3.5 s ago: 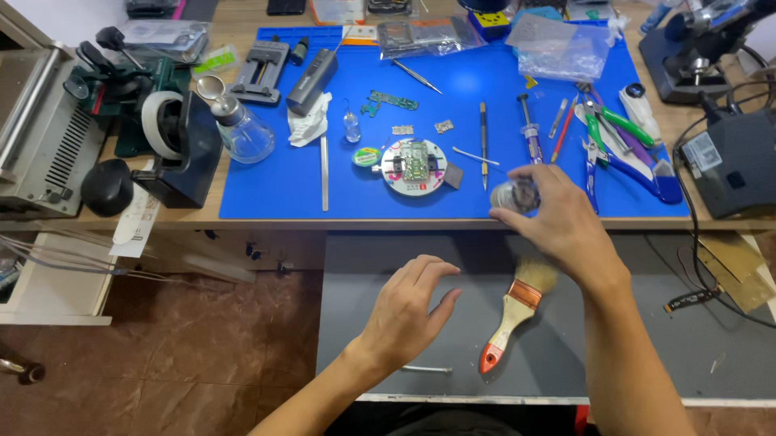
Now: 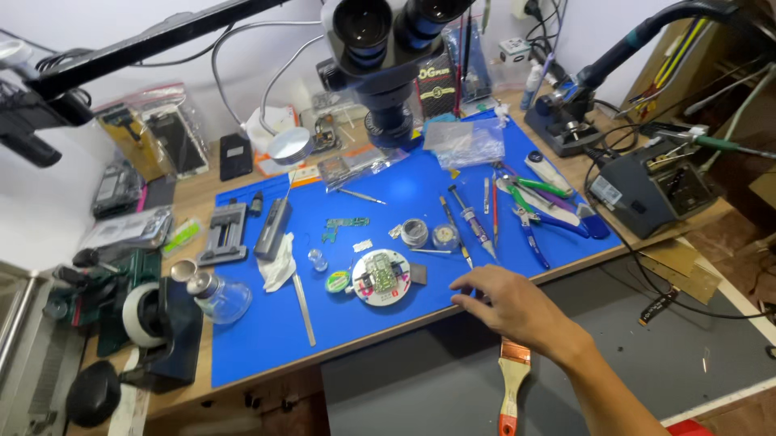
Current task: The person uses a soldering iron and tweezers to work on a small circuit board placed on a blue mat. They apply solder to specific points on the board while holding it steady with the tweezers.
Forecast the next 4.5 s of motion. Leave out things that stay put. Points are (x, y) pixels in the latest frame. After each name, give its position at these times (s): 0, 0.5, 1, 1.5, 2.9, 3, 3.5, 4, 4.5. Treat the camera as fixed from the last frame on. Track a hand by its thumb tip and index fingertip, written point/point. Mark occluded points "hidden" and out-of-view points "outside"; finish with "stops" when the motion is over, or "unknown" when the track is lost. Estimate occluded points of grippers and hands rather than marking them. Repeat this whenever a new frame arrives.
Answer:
gray pull-out desk tray: (546, 369) (546, 369) (546, 369) (538, 377) (523, 336) (512, 333) (513, 341) stops
right hand: (456, 310)/(453, 298) (462, 313)/(454, 301) (460, 285)/(453, 273) (482, 312)/(474, 300) (464, 217)/(459, 214) (466, 213)/(463, 210) (497, 197)/(494, 192) (524, 194)/(520, 190) (484, 216)/(497, 214)

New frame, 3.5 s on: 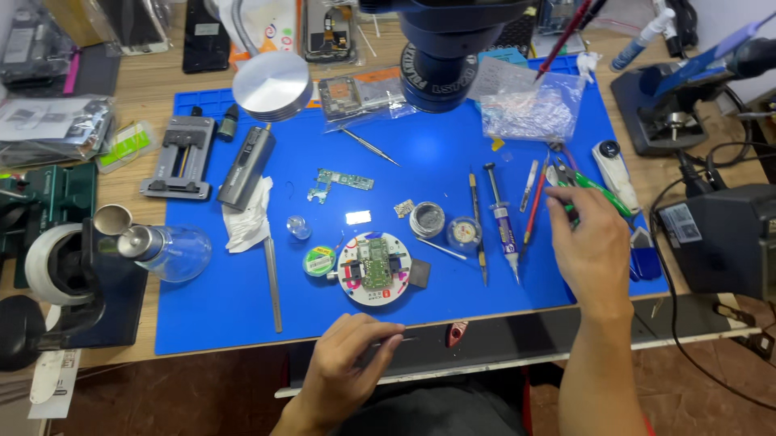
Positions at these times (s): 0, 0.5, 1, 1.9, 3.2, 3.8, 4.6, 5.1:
small solder paste jar: (427, 219) (427, 219) (427, 219) (427, 219) (429, 208) (426, 205) (420, 201) (433, 186)
red-handled precision knife: (535, 206) (535, 206) (534, 194) (540, 218) (513, 250) (502, 260) (506, 260) (544, 227)
left hand: (400, 345)/(403, 340) (397, 336)/(397, 324) (367, 318)/(367, 310) (388, 264)/(375, 234) (428, 229)/(421, 196) (431, 231)/(419, 192) (433, 225)/(412, 194) (436, 210)/(425, 182)
right hand: (554, 209)/(551, 197) (592, 214)/(587, 203) (524, 217)/(540, 215) (534, 242)/(535, 218) (469, 234)/(471, 222) (458, 240)/(460, 231) (464, 245)/(466, 233) (521, 210)/(509, 199)

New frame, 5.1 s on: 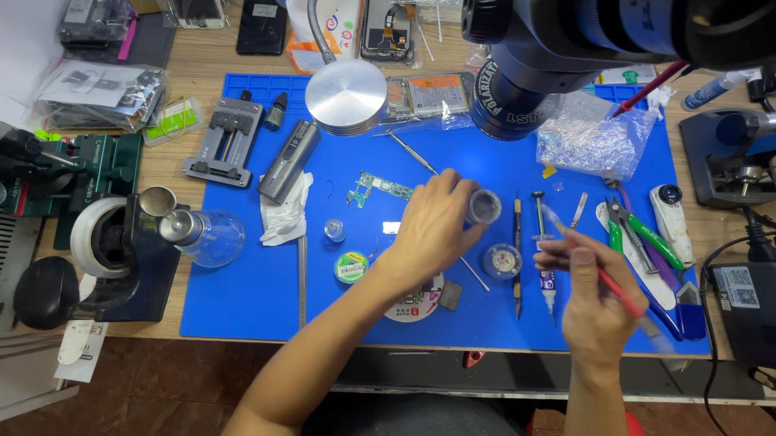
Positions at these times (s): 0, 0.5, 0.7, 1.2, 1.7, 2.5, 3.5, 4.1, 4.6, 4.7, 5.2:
clear round jar lid: (502, 260) (516, 233) (485, 201) stops
red-handled precision knife: (603, 275) (547, 261) (512, 226) (520, 259) (541, 298) (503, 310) (497, 315) (495, 315) (498, 321) (491, 322) (512, 358)
left hand: (482, 232)/(475, 202) (463, 228)/(462, 178) (432, 242)/(435, 206) (344, 299)/(349, 281) (338, 313)/(344, 305) outside (298, 261)/(299, 261) outside outside outside (388, 366)/(386, 363)
right hand: (583, 254)/(569, 238) (503, 259)/(524, 239) (475, 227)/(496, 209) (479, 260)/(500, 243) (513, 285)/(527, 268) (483, 292)/(485, 285) (477, 299)/(481, 288) (476, 300)/(482, 290) (479, 305)/(479, 291) (476, 305)/(476, 292) (488, 340)/(500, 336)

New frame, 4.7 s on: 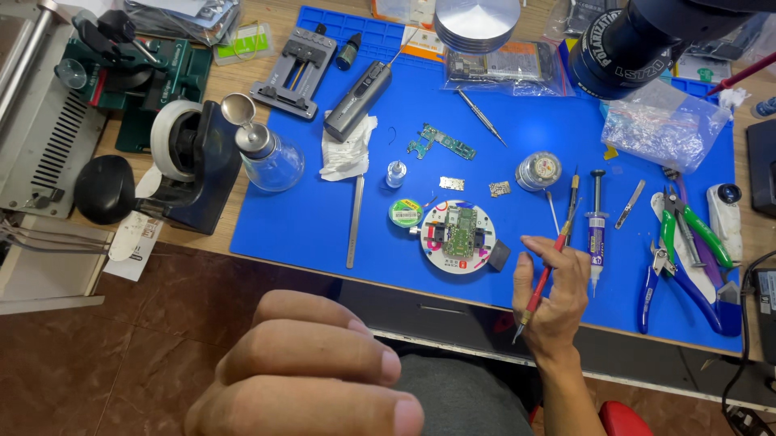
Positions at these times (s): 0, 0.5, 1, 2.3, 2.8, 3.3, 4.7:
red-handled precision knife: (542, 281) (563, 313) (566, 296) (329, 223) (335, 217) hidden (443, 253)
left hand: (394, 435)/(417, 433) (452, 296)/(456, 289) (464, 274)/(470, 258) (319, 231)/(328, 220) (327, 221)/(336, 215) unknown
right hand: (528, 264)/(531, 250) (541, 294)/(554, 292) (545, 289)/(545, 286) outside outside outside outside

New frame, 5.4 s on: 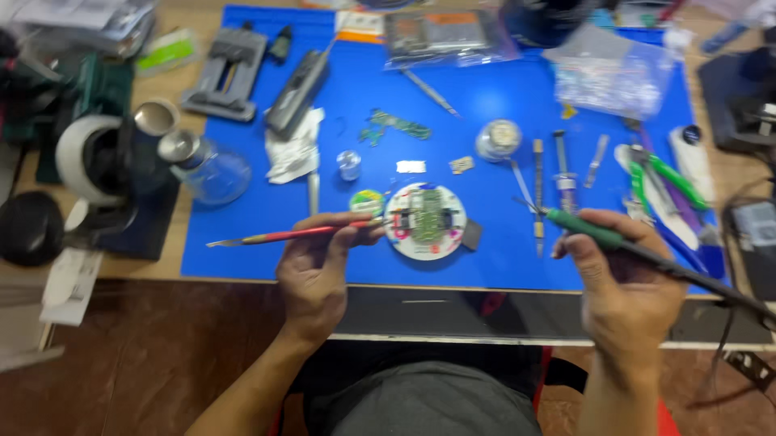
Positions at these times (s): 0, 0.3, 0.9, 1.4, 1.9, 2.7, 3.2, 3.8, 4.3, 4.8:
red-handled precision knife: (303, 233) (318, 229) (325, 209) (341, 246) (327, 225) (334, 241) (333, 225) stops
soldering iron with green grip: (612, 241) (524, 248) (516, 246) (518, 249) (517, 250) (513, 247) (505, 250) (499, 250) stops
left hand: (352, 236)/(355, 223) (376, 231)/(369, 215) (377, 218)/(370, 204) (389, 242)/(384, 233) (381, 234)/(373, 218) (386, 237)/(371, 229) (383, 228)/(366, 220) stops
right hand: (576, 248)/(593, 227) (498, 243)/(507, 237) (490, 238)/(496, 235) (495, 241)/(498, 239) (491, 246)/(494, 244) (492, 241)/(496, 237) (477, 240)/(487, 237) (469, 237)/(478, 234) stops

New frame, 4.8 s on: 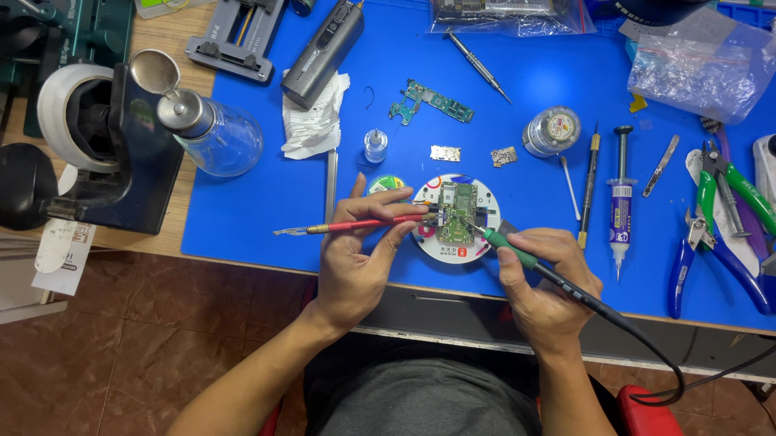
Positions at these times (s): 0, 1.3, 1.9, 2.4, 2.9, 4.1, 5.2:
red-handled precision knife: (355, 225) (464, 239) (370, 225) (347, 212) stops
soldering iron with green grip: (541, 269) outside (709, 373) (536, 281) (528, 273) (525, 278) (526, 280)
left hand: (412, 231)/(397, 224) (480, 236)/(464, 227) (423, 235)/(406, 213) (407, 228)/(390, 212) (410, 225)/(399, 208) stops
right hand: (506, 250)/(518, 248) outside (697, 365)/(704, 340) (513, 271)/(520, 264) (501, 265)/(511, 257) (494, 266)/(504, 257) (496, 269)/(507, 262)

